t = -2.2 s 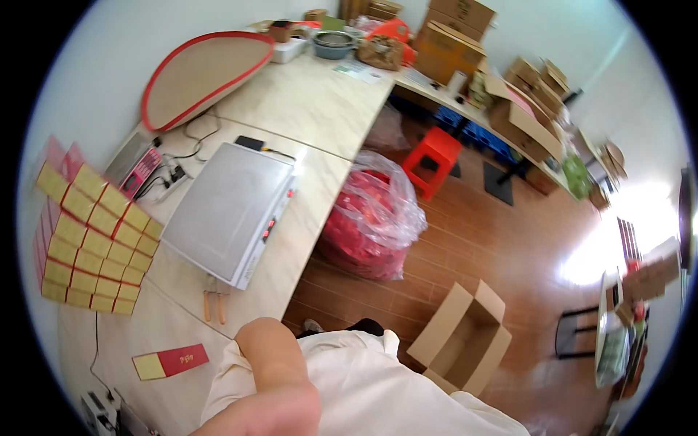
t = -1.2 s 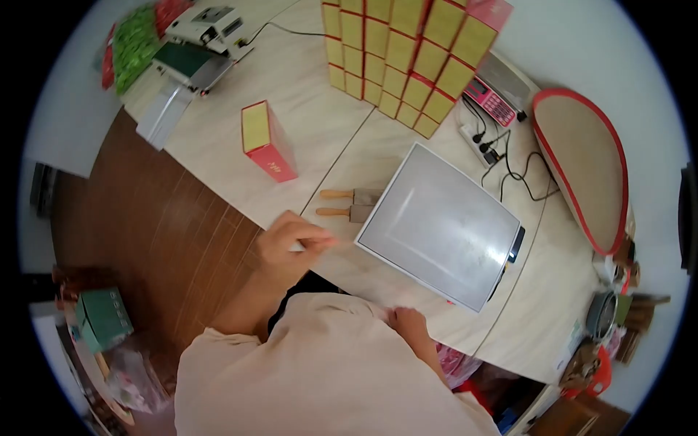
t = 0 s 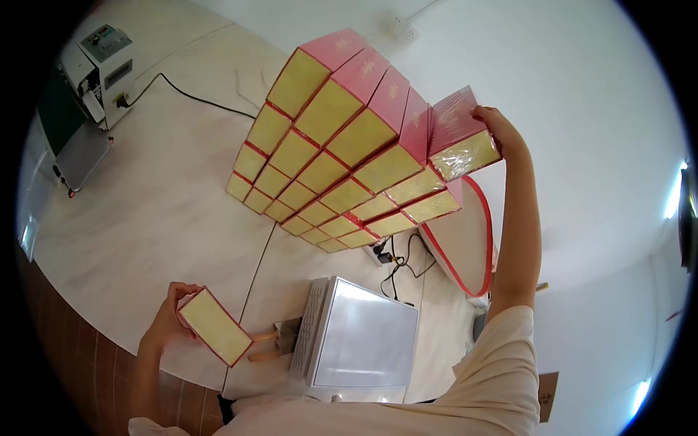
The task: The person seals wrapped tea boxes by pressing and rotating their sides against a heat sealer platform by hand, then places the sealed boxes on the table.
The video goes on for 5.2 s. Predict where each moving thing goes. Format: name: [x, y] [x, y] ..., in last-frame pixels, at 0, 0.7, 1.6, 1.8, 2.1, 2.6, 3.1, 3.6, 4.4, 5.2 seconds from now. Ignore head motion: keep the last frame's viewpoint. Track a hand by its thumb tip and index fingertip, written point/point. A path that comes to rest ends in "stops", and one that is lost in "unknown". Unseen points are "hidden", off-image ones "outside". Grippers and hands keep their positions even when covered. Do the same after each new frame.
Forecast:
red tea box with gold ends: [215, 325] [221, 320] [390, 384] [394, 375] [388, 368] [390, 370] [391, 369] [416, 375] [367, 376] [407, 370]
red tea box with gold ends: [462, 135] [463, 283] [421, 367] [410, 351] [400, 346] [413, 349] [402, 347] [426, 353] [376, 352] [415, 348]
left hand: [202, 343]/[192, 291] [169, 317]/[191, 297] [414, 409]/[379, 393] [410, 391]/[376, 384] [402, 380]/[371, 376] [381, 366]/[362, 354] [366, 343]/[352, 336] [390, 352]/[379, 347] [334, 365]/[321, 355] unknown
right hand: [471, 110]/[471, 114] [486, 317]/[503, 270] [430, 389]/[434, 369] [430, 372]/[428, 356] [423, 362]/[417, 350] [442, 340]/[434, 328] [428, 352]/[426, 337] [452, 352]/[451, 338] [407, 345]/[403, 331] [440, 349]/[435, 340]

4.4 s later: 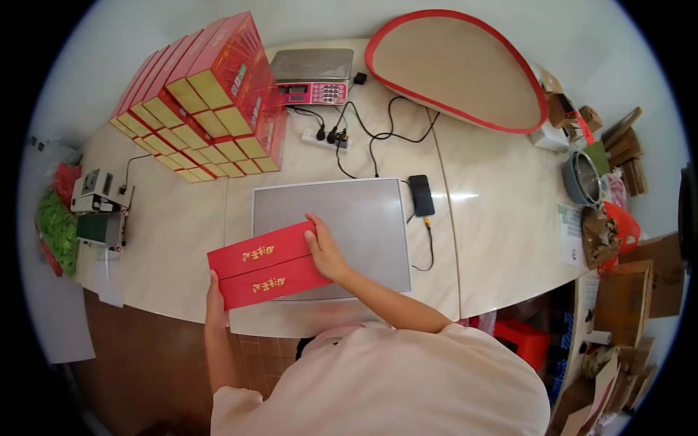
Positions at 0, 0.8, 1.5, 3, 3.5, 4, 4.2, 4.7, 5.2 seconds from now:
red tea box with gold ends: [274, 282] [349, 269] [318, 274] [300, 261] [277, 240] [285, 238] stops
red tea box with gold ends: [262, 250] [347, 235] [314, 238] [330, 229] [322, 235] [330, 232] [330, 232] [332, 228] [333, 227]
right hand: [309, 232]/[310, 215] [405, 226]/[405, 214] [368, 229]/[374, 216] [327, 228]/[328, 196] [340, 268]/[347, 227] [335, 198]/[344, 170] [335, 198]/[340, 172] [337, 195]/[340, 173] [353, 192]/[352, 175]

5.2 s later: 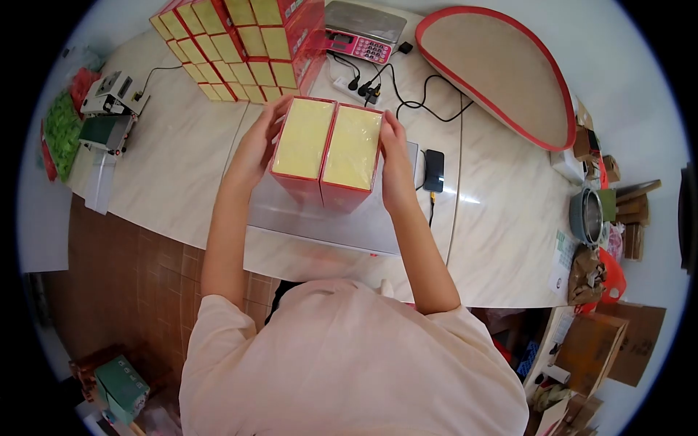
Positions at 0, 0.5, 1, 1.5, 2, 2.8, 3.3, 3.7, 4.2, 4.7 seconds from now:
red tea box with gold ends: [303, 149] [306, 153] [306, 160] [297, 206] [306, 207] [357, 221] [315, 206] [269, 210] [334, 207] [339, 205]
red tea box with gold ends: [351, 157] [358, 162] [358, 168] [322, 172] [318, 172] [367, 185] [316, 170] [265, 175] [340, 172] [349, 171]
left hand: [271, 105]/[291, 99] [273, 142]/[288, 144] [287, 165]/[294, 159] [304, 224]/[273, 203] [298, 222]/[249, 213] [294, 168]/[305, 177] [246, 172]/[258, 178] [199, 183]/[216, 188] [268, 158]/[281, 166] [283, 154]/[299, 162]
right hand: [384, 125]/[384, 114] [374, 171]/[368, 164] [369, 170]/[357, 167] [328, 140]/[311, 146] [341, 124]/[322, 136] [446, 185]/[428, 174] [386, 153]/[374, 148] [329, 151]/[322, 149] [412, 174]/[403, 169] [415, 179]/[407, 179]

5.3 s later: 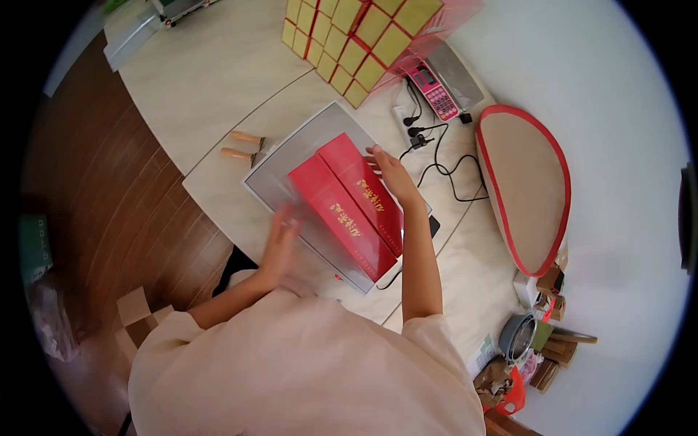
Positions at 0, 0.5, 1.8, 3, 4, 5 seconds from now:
red tea box with gold ends: [341, 218] [373, 203] [376, 174] [376, 174] [375, 171] [339, 236]
red tea box with gold ends: [365, 193] [412, 208] [412, 199] [412, 199] [411, 198] [374, 252]
left hand: [285, 216]/[284, 198] [353, 204]/[353, 169] [299, 197]/[310, 183] [317, 172]/[327, 166] [363, 159]/[364, 157] [336, 208]/[333, 206]
right hand: [377, 149]/[369, 156] [438, 201]/[432, 180] [446, 278]/[430, 253] [439, 266]/[420, 247] [422, 198]/[409, 187] [412, 251]/[382, 237]

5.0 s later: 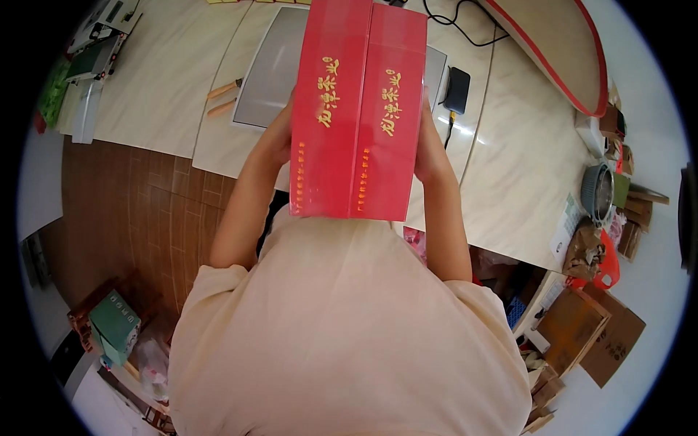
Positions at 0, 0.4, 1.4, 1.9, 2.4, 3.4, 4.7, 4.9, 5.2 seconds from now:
red tea box with gold ends: [329, 109] [330, 149] [474, 139] [424, 197] [429, 179] [284, 22] [242, 193] [237, 192] [232, 193]
red tea box with gold ends: [388, 113] [392, 162] hidden hidden hidden [509, 222] [363, 119] [325, 106] [327, 101]
left hand: [313, 84]/[322, 90] [298, 135]/[326, 131] [411, 145]/[425, 76] [407, 212]/[452, 226] [404, 196]/[453, 199] [204, 38]/outside [251, 217]/[233, 168] [247, 214]/[228, 169] [243, 213]/[227, 169]
right hand: [427, 89]/[391, 94] [433, 156]/[396, 125] unknown

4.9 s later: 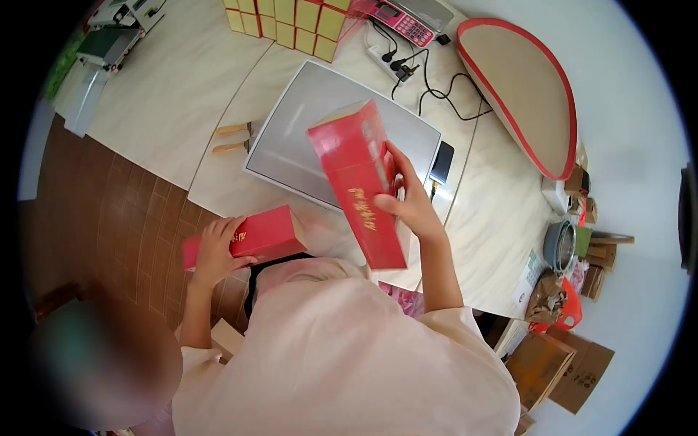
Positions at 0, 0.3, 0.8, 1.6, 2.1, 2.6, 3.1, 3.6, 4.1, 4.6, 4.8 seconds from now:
red tea box with gold ends: [246, 239] [239, 238] [276, 227] [290, 225] stops
red tea box with gold ends: [359, 183] [345, 170] [340, 156] [366, 130] [359, 218] [424, 221] [421, 235] [403, 216] [393, 176] [369, 157] [376, 167]
left hand: [255, 262]/[243, 216] [249, 260]/[240, 216] [279, 241]/[293, 215] [304, 241]/[310, 209] [271, 228]/[272, 217] [318, 221]/[326, 206] [402, 235]/[381, 190] [368, 201]/[378, 193] [284, 197]/[285, 180] [274, 204]/[276, 190] [299, 194]/[296, 175]
right hand: [377, 199]/[385, 146] [336, 201]/[339, 146] [339, 193]/[342, 136] [360, 159]/[363, 116] [356, 250]/[352, 203] [453, 217]/[412, 195] [452, 236]/[415, 215] [449, 229]/[423, 213] [372, 186]/[406, 156] [351, 163]/[394, 140] [409, 166]/[386, 157]

